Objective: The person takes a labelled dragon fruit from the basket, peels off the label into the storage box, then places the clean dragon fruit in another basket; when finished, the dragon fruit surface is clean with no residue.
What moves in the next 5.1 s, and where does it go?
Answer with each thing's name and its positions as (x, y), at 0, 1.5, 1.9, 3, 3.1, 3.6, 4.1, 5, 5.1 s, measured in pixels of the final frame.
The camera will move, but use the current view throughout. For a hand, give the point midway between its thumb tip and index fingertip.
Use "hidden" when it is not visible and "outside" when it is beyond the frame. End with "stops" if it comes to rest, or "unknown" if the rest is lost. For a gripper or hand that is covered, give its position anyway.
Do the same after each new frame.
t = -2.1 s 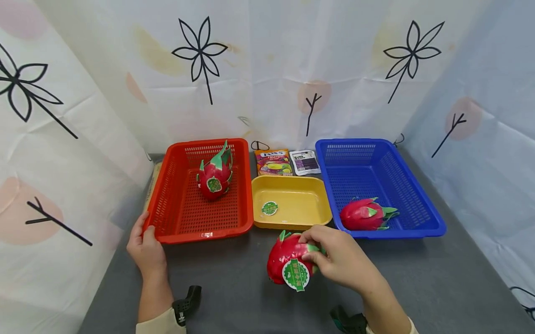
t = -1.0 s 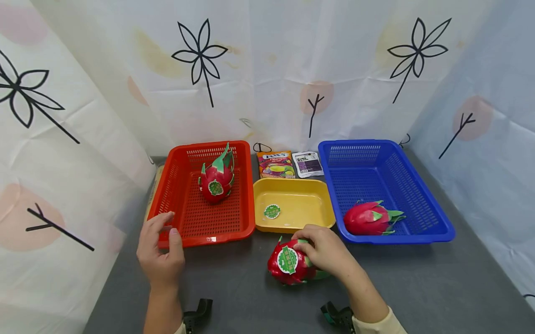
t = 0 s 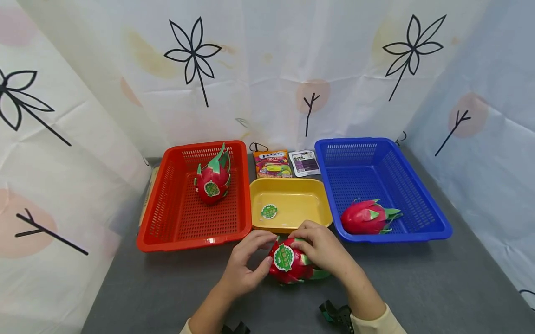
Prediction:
round green label: (283, 257) (283, 256) (283, 257) (281, 258) (281, 258) (282, 255) (282, 230) (271, 171) (271, 170)
left hand: (272, 250) (286, 259) stops
right hand: (288, 244) (282, 246) (280, 247) (280, 251) (279, 251) (281, 246) (285, 219) (275, 168) (276, 169)

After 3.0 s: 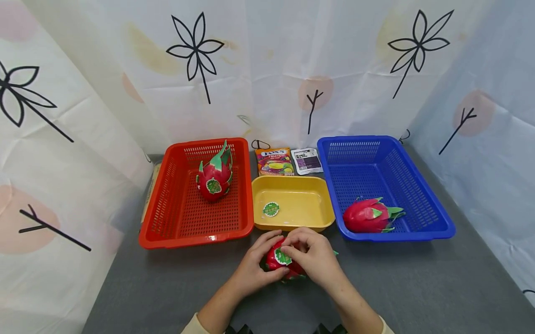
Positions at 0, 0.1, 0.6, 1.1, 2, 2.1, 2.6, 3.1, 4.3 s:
round green label: (283, 256) (283, 255) (284, 253) (284, 228) (273, 169) (273, 168) (279, 182) (283, 191) (287, 197)
right hand: (281, 249) (281, 249) (283, 243) (287, 217) (277, 165) (278, 166) (282, 186) (287, 194) (290, 192)

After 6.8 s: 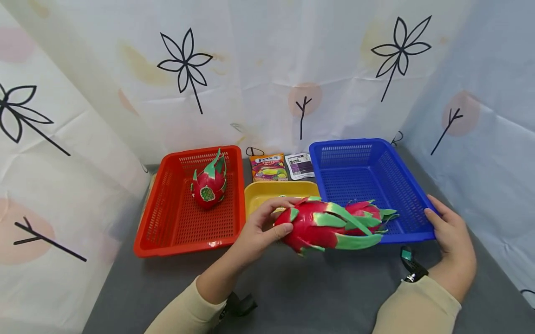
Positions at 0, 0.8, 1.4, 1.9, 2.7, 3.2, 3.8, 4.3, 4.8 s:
red dragon fruit: (313, 225) (347, 168) (354, 184) (350, 187) (344, 187) stops
left hand: (292, 216) (340, 158) (349, 175) (347, 176) (258, 198) (166, 227) (135, 235) stops

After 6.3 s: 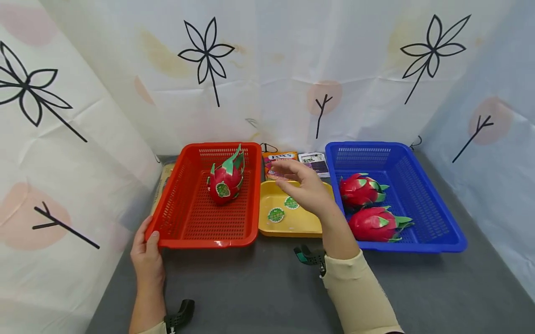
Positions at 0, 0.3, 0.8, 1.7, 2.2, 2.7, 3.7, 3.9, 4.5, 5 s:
red dragon fruit: (226, 181) (226, 181) (224, 181) (222, 183) (212, 180) (208, 168) (281, 213) (286, 236) (290, 265) (288, 258)
round green label: (222, 189) (222, 189) (222, 189) (216, 188) (203, 181) (201, 162) (284, 206) (287, 230) (290, 259) (289, 252)
right hand: (272, 173) (249, 172) (232, 169) (224, 176) (217, 170) (222, 156) (307, 205) (309, 227) (310, 261) (307, 256)

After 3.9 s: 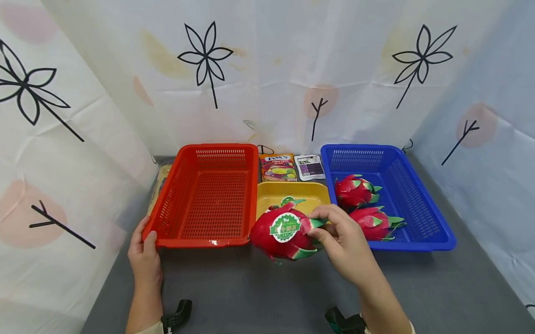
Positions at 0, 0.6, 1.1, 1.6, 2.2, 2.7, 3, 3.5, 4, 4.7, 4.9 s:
red dragon fruit: (284, 233) (287, 263) (286, 256) stops
round green label: (285, 227) (287, 257) (286, 251) stops
left hand: (146, 224) (146, 223) (145, 226) (147, 231) (248, 247) (282, 258) stops
right hand: (306, 225) (307, 259) (304, 255) (305, 252) (306, 252) (305, 252) (305, 252) (301, 250) (297, 254) (292, 257) (292, 257)

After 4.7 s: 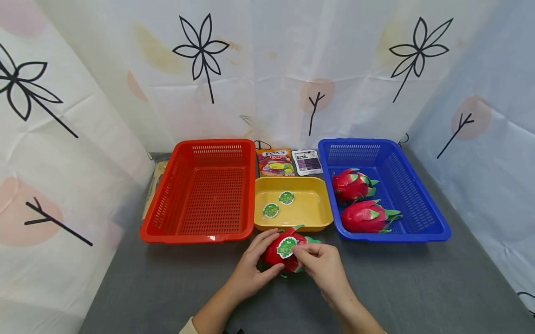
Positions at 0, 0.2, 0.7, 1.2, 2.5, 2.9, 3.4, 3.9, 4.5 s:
red dragon fruit: (286, 251) (286, 251) (286, 252) (286, 254) (270, 264) stops
round green label: (287, 247) (286, 246) (290, 223) (291, 196) (288, 214) stops
left hand: (282, 251) (282, 252) (280, 253) (279, 257) (263, 256) stops
right hand: (291, 250) (291, 250) (299, 226) (297, 201) (293, 217) (292, 217) (292, 217) (289, 205) (317, 191)

